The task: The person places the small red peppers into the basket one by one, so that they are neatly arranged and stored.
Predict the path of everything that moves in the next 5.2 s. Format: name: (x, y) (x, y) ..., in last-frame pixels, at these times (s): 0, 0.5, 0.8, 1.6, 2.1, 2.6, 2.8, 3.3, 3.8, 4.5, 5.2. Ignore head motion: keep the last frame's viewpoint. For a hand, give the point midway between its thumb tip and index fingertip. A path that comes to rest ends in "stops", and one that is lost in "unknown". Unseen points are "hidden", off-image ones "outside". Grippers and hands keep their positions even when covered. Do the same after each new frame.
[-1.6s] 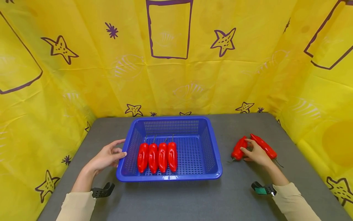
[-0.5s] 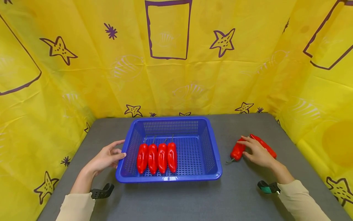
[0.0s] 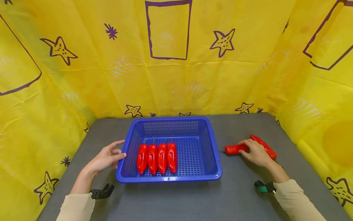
small red pepper: (237, 149) (236, 148) (237, 149) (235, 150) (235, 150) (235, 144) (234, 142) (232, 136) (227, 131) (213, 129) (201, 131)
right hand: (238, 149) (238, 149) (239, 146) (234, 145) (234, 146) (234, 139) (233, 137) (232, 128) (227, 123) (212, 120) (198, 123)

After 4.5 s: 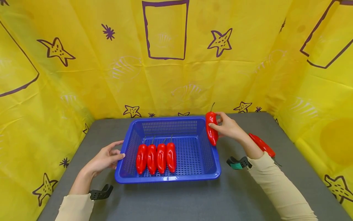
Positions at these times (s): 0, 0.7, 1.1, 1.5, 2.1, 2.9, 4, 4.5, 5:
small red pepper: (212, 128) (199, 131) (193, 133) (187, 136) (183, 141) (183, 148) (181, 154) (180, 156) (181, 158)
right hand: (211, 119) (197, 123) (191, 125) (185, 129) (181, 134) (180, 142) (178, 149) stops

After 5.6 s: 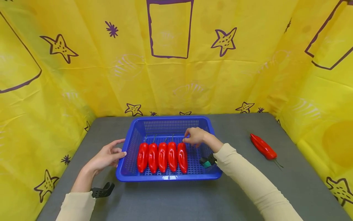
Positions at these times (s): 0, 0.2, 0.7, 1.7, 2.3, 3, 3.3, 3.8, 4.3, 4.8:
right hand: (182, 140) (183, 138) (189, 129) (219, 124) (243, 126) (263, 133) (266, 137) (267, 143) (268, 149) (267, 150)

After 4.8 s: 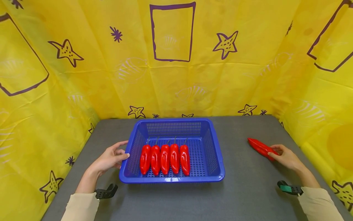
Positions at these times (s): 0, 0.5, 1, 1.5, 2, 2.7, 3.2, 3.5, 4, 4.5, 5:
right hand: (270, 152) (269, 150) (269, 149) (280, 145) (279, 152) (274, 149) (269, 146) (267, 145) (266, 142) (271, 145) (267, 146)

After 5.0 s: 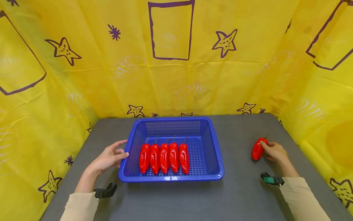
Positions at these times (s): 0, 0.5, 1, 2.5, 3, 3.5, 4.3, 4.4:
small red pepper: (259, 149) (259, 148) (259, 148) (243, 137) (235, 133) (221, 132) (202, 137) (201, 139)
right hand: (265, 144) (264, 142) (263, 141) (244, 127) (234, 123) (219, 122) (199, 127) (197, 129)

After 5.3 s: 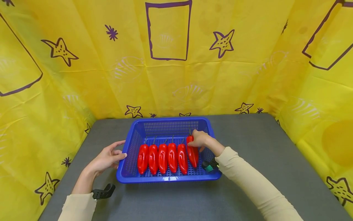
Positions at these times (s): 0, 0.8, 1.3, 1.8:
small red pepper: (192, 151) (193, 156) stops
right hand: (189, 142) (190, 150) stops

